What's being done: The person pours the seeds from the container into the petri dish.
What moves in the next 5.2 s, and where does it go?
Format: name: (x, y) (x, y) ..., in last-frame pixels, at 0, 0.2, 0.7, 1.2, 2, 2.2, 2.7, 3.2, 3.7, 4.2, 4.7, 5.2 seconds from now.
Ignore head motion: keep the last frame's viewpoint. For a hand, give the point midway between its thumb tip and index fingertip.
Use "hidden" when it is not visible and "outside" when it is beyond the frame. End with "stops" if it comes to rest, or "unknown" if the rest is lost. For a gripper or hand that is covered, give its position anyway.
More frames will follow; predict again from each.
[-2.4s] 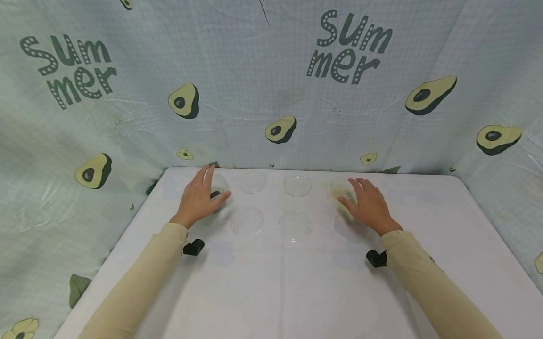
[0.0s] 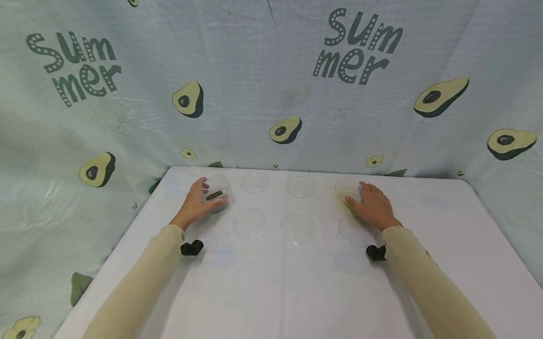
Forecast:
small clear plastic container: (216, 193) (216, 193) (216, 193) (217, 191) (227, 184) (232, 182) (251, 177) (265, 175) (270, 176) (277, 174) (287, 173) (296, 174)

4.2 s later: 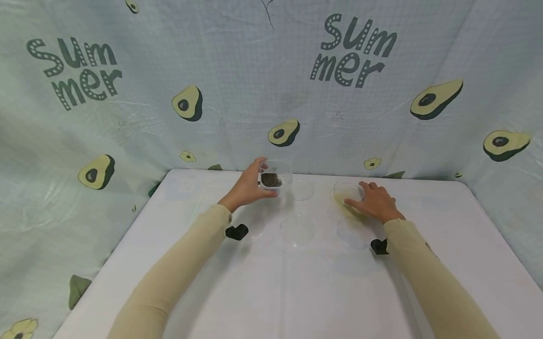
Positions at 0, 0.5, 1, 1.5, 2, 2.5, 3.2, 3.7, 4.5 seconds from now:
small clear plastic container: (275, 176) (285, 175) (294, 176) (301, 177) (307, 177) (314, 176) (322, 175) (328, 176) (335, 177)
left hand: (269, 176) (278, 175) (287, 177) (293, 176) (300, 176) (306, 174) (315, 172) (319, 172) (326, 173)

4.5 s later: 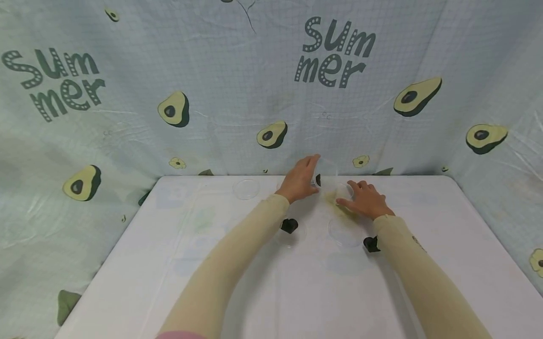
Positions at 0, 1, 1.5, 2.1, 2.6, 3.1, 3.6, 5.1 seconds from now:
small clear plastic container: (324, 177) (327, 178) (327, 178) (327, 179) (329, 180) (330, 179) (332, 179) (336, 180)
left hand: (315, 173) (320, 172) (320, 171) (321, 170) (323, 171) (325, 170) (327, 168) (336, 167)

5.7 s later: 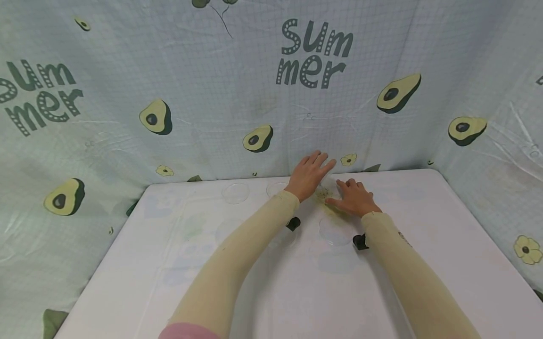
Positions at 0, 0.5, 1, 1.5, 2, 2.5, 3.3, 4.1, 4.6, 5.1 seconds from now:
small clear plastic container: (324, 181) (325, 181) (323, 181) (321, 179) (318, 178) (314, 177) (304, 178) (290, 182) (279, 184) (268, 184)
left hand: (324, 168) (325, 168) (319, 167) (314, 168) (310, 168) (307, 171) (297, 175) (283, 180) (271, 182) (261, 183)

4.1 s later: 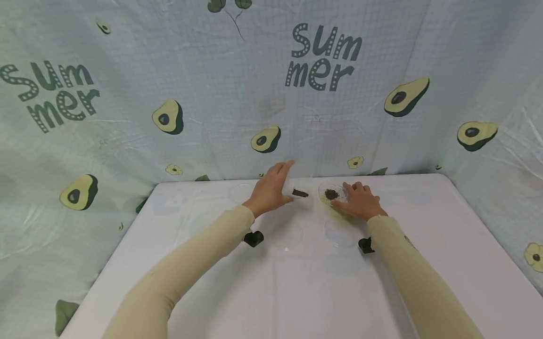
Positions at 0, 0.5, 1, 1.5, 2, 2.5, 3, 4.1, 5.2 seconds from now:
small clear plastic container: (297, 183) (286, 184) (276, 185) (265, 186) (254, 187) (240, 189) (229, 193) (215, 197) (208, 203)
left hand: (290, 180) (279, 182) (268, 183) (258, 184) (246, 185) (234, 188) (224, 192) (209, 194) (199, 200)

